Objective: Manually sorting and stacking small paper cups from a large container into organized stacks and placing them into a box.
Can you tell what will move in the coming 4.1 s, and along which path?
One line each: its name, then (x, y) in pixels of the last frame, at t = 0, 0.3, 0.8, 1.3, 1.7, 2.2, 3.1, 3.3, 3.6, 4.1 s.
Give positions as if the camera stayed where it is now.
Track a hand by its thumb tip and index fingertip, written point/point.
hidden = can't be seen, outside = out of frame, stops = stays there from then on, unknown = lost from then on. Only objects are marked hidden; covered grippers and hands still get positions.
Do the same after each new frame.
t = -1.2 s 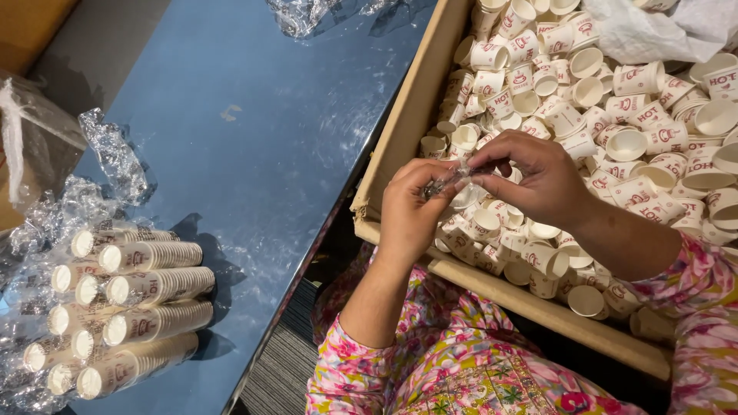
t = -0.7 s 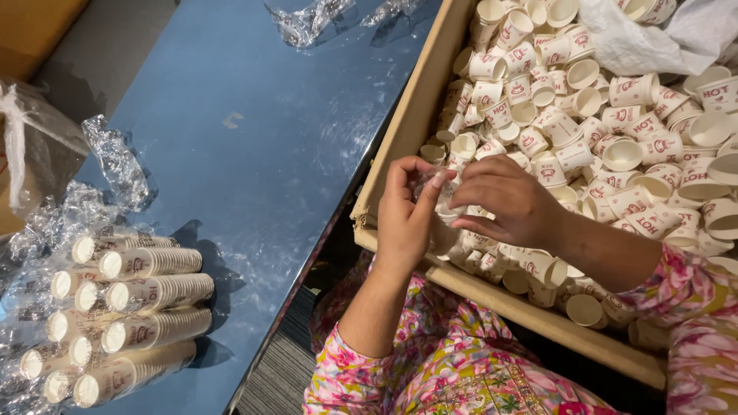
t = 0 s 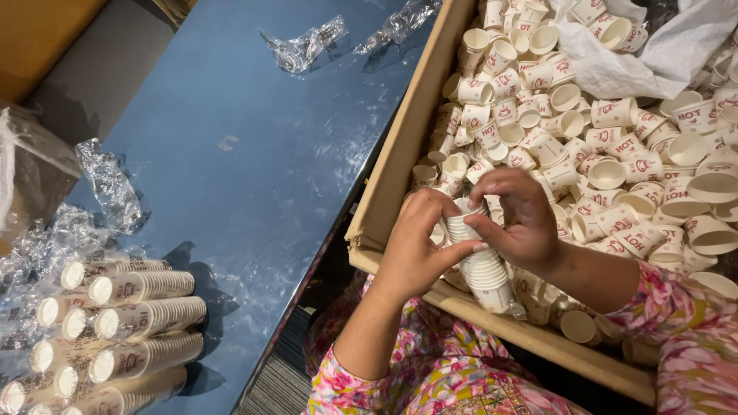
stack of paper cups in clear plastic sleeve: (482, 263) (481, 269) (485, 264) (485, 238) (476, 232) (460, 191) (274, 378) outside outside outside
left hand: (481, 250)/(452, 216) (482, 256)/(464, 234) (478, 244)/(459, 208) (437, 213)/(422, 179) (428, 202)/(397, 172) (489, 211)/(457, 150) (298, 343)/(248, 356) outside outside (156, 413)/outside
right hand: (468, 223)/(484, 193) (471, 227)/(478, 210) (477, 215)/(468, 210) (467, 199)/(461, 176) (447, 224)/(438, 185) (482, 221)/(496, 147) (401, 283)/(376, 267) (390, 275)/(370, 262) (392, 265)/(375, 256) (396, 249)/(383, 241)

